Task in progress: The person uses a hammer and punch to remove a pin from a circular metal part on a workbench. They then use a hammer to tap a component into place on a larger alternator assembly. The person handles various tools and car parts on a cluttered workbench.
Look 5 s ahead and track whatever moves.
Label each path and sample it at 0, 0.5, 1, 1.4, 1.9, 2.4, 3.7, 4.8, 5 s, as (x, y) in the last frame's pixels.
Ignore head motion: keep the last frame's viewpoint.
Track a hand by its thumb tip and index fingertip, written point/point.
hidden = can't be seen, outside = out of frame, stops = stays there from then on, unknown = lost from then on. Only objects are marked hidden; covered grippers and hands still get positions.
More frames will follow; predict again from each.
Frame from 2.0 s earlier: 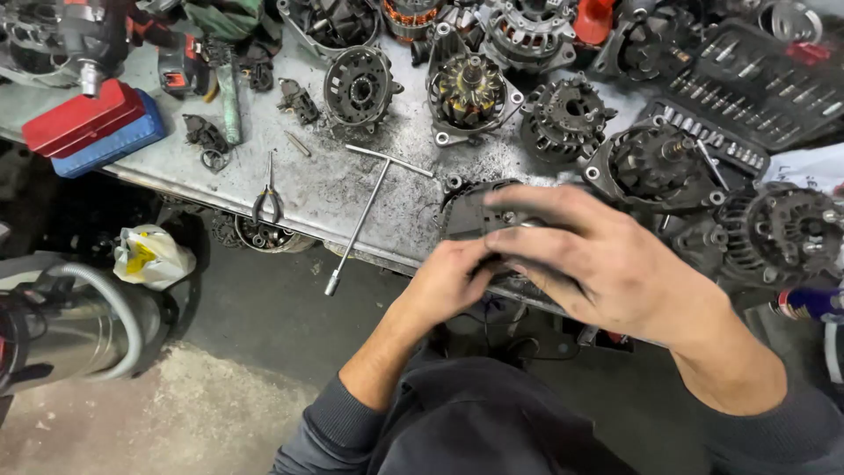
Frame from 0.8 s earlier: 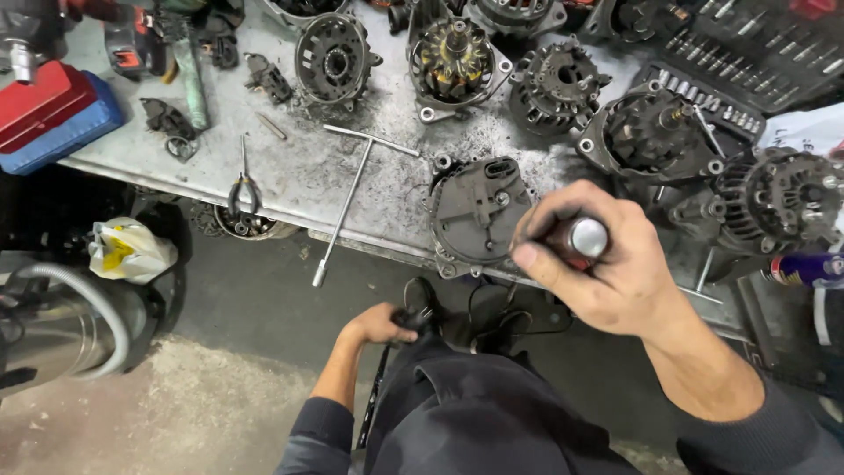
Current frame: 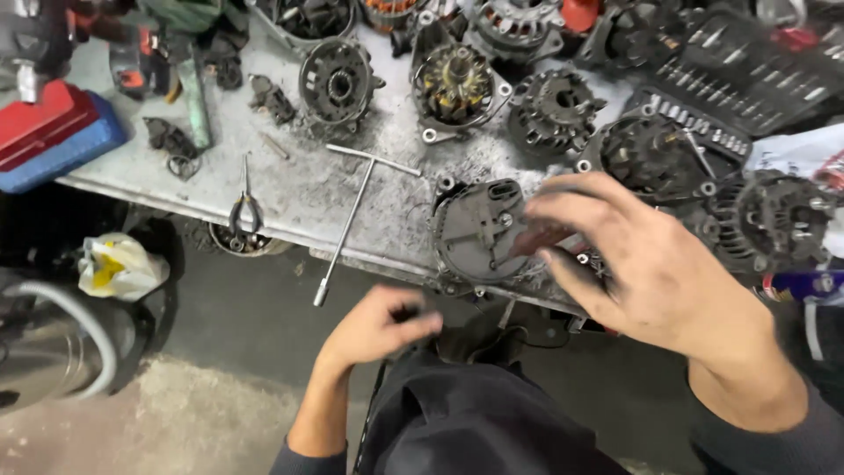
round black plastic alternator cover: (483, 230) (485, 210) (481, 216) (463, 223) (465, 219) (465, 217) (468, 220) (498, 240) (497, 243)
alternator body: (477, 237) (477, 237) (477, 237) (477, 237) (477, 237) (477, 237) (477, 237) (505, 252) (508, 252)
screwdriver with red-brown handle: (543, 239) (557, 259) (541, 268) (515, 288) (526, 280) (528, 255) (538, 249) (740, 302) (752, 322)
left hand: (434, 325)/(419, 334) (521, 286)/(507, 255) (505, 281)/(513, 253) (493, 291)/(499, 274) (478, 291)/(510, 263) (494, 280)/(506, 259) (514, 284)/(533, 243) (502, 292)/(492, 191) (501, 291)/(497, 194)
right hand: (551, 261)/(537, 204) (516, 283)/(551, 221) (549, 261)/(568, 219) (569, 283)/(557, 262) (589, 330)/(562, 312) (589, 316)/(509, 242) (531, 271)/(535, 199) (761, 287)/(782, 268) (772, 304)/(792, 283)

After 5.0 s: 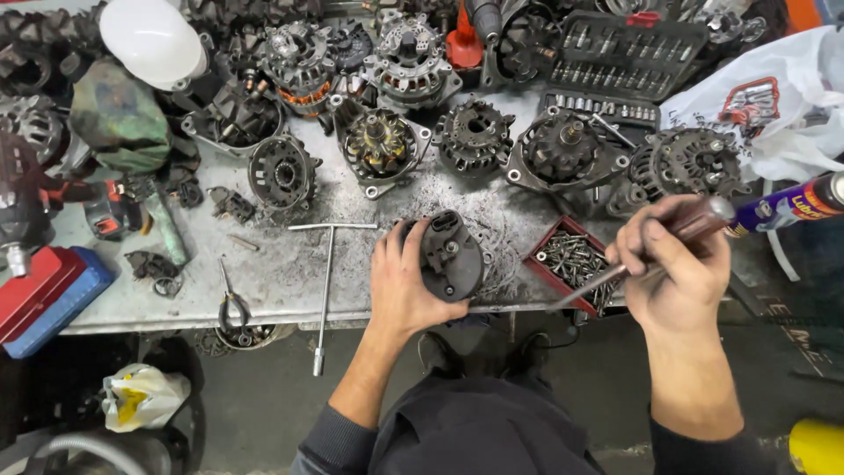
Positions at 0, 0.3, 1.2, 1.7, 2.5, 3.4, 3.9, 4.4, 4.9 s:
screwdriver with red-brown handle: (646, 253) (602, 258) (541, 326) (511, 311) (493, 318) (505, 311) (504, 315) (509, 319) (489, 325)
left hand: (461, 299)/(426, 217) (463, 292)/(396, 218) (467, 302)/(442, 213) (477, 303)/(444, 219) (473, 320)/(444, 240) (475, 310)/(439, 237) (474, 306)/(441, 237) (473, 308)/(443, 236) (460, 305)/(446, 245)
right hand: (654, 234)/(660, 212) (595, 248)/(584, 231) (554, 365)/(554, 326) (510, 332)/(512, 304) (486, 329)/(492, 310) (510, 331)/(511, 313) (512, 333)/(511, 315) (518, 338)/(518, 320) (489, 340)/(487, 348)

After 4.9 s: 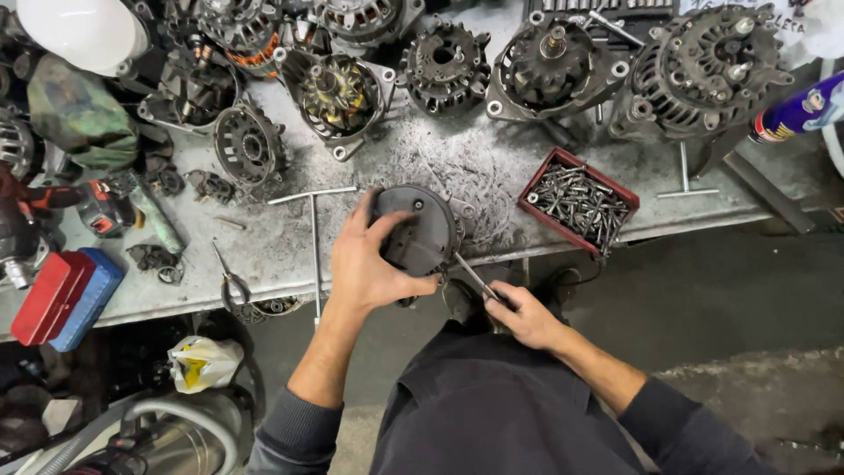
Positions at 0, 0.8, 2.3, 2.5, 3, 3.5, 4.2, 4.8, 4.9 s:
round black plastic alternator cover: (417, 231) (402, 210) (404, 202) (406, 206) (406, 206) (400, 202) (406, 203) (406, 204) (411, 200)
alternator body: (414, 243) (392, 221) (393, 215) (391, 218) (391, 226) (383, 221) (389, 215) (397, 212) (405, 204)
screwdriver with red-brown handle: (485, 286) (512, 249) (499, 228) (491, 239) (493, 255) (543, 257) (501, 234) (518, 233) (571, 181)
left hand: (435, 278)/(412, 214) (411, 282)/(390, 166) (410, 253)/(388, 163) (410, 255)/(388, 166) (403, 261)/(392, 165) (442, 244)/(355, 168) (436, 244)/(379, 166) (437, 246)/(380, 175) (443, 246)/(382, 173)
right hand: (485, 302)/(486, 310) (522, 272)/(522, 248) (524, 246)/(532, 244) (497, 256)/(511, 250) (499, 281)/(511, 275) (562, 297)/(566, 276) (548, 250)/(523, 227) (546, 258)/(540, 227) (590, 208)/(594, 185)

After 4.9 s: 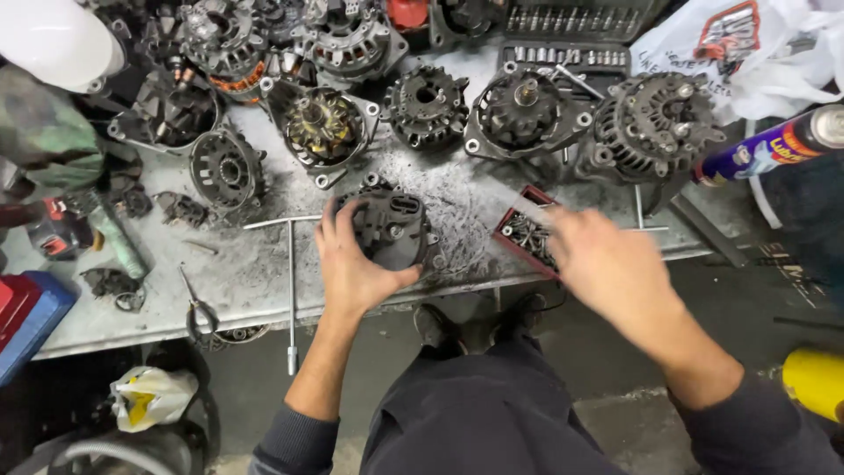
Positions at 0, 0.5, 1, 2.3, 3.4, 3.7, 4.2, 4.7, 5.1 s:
round black plastic alternator cover: (390, 228) (399, 225) (390, 225) (360, 244) (336, 237) (340, 239) (335, 243) (360, 242) (370, 240)
alternator body: (390, 234) (409, 223) (407, 223) (305, 264) (281, 273) (281, 273) (281, 273) (317, 259) (339, 251)
screwdriver with red-brown handle: (538, 215) (593, 213) (607, 213) (394, 187) (381, 216) (376, 210) (389, 214) (390, 200) (490, 163)
left hand: (421, 273)/(363, 202) (437, 260)/(358, 190) (425, 232)/(331, 209) (400, 280)/(376, 218) (402, 252)/(376, 233) (392, 256)/(394, 229) (388, 274)/(391, 239) (389, 272)/(374, 229) (383, 251)/(375, 247)
right hand: (556, 240)/(559, 219) (618, 232)/(624, 213) (631, 230)/(638, 213) (376, 193)/(352, 119) (336, 257)/(279, 167) (369, 236)/(294, 188) (347, 240)/(310, 195) (356, 241)/(322, 159) (459, 178)/(485, 82)

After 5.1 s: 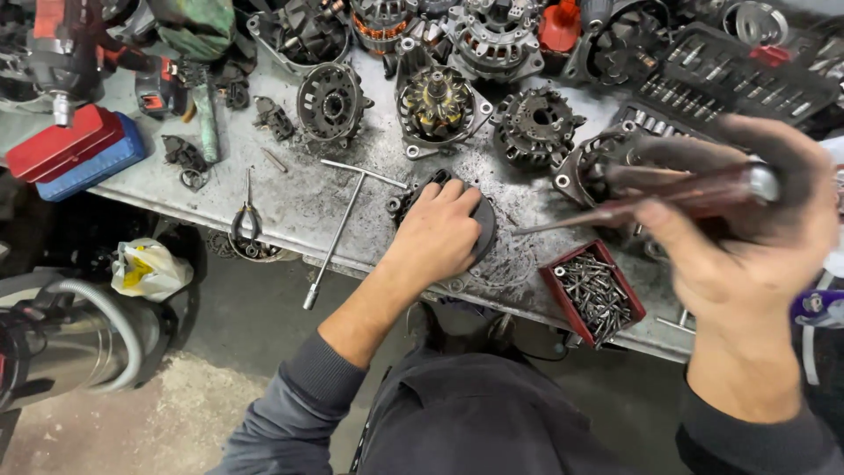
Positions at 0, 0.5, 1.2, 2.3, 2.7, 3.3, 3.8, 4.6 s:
round black plastic alternator cover: (464, 222) (458, 213) (451, 231) (440, 227) stops
screwdriver with red-brown handle: (653, 205) (560, 229) (501, 245) stops
left hand: (471, 238)/(465, 230) (472, 247)/(460, 239) (453, 290)/(446, 197) (459, 277)/(430, 198) (461, 276)/(435, 195) (461, 273)/(427, 196) stops
right hand: (635, 206)/(736, 132) (556, 354)/(520, 336) (635, 226)/(650, 213) (665, 188)/(664, 185) (654, 175)/(640, 175) (650, 184)/(649, 188) (648, 176)/(648, 183) (654, 177)/(657, 180)

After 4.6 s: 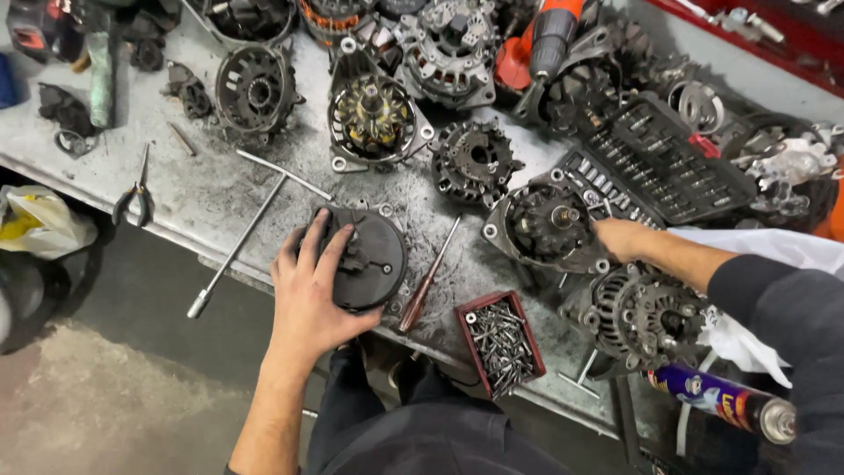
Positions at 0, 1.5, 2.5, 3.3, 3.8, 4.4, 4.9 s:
round black plastic alternator cover: (364, 260) (366, 255) (377, 278) (379, 278) (380, 276) (340, 234) (419, 374)
alternator body: (364, 264) (364, 264) (364, 289) (362, 293) (360, 292) (310, 340) (310, 340)
knife with dark handle: hidden (672, 183) (440, 365) (414, 327) (403, 348) (415, 334) (492, 395)
left hand: (378, 310)/(353, 225) (386, 299)/(342, 224) (371, 337)/(393, 243) (363, 328)/(395, 248) (359, 327)/(392, 246) (320, 309)/(349, 178) (396, 438)/(442, 319)
right hand: (604, 231)/(606, 234) (657, 200)/(673, 199) (433, 388)/(448, 372) (403, 341)/(423, 330) (384, 370)/(407, 353) (401, 372)/(418, 346) (449, 399)/(463, 390)

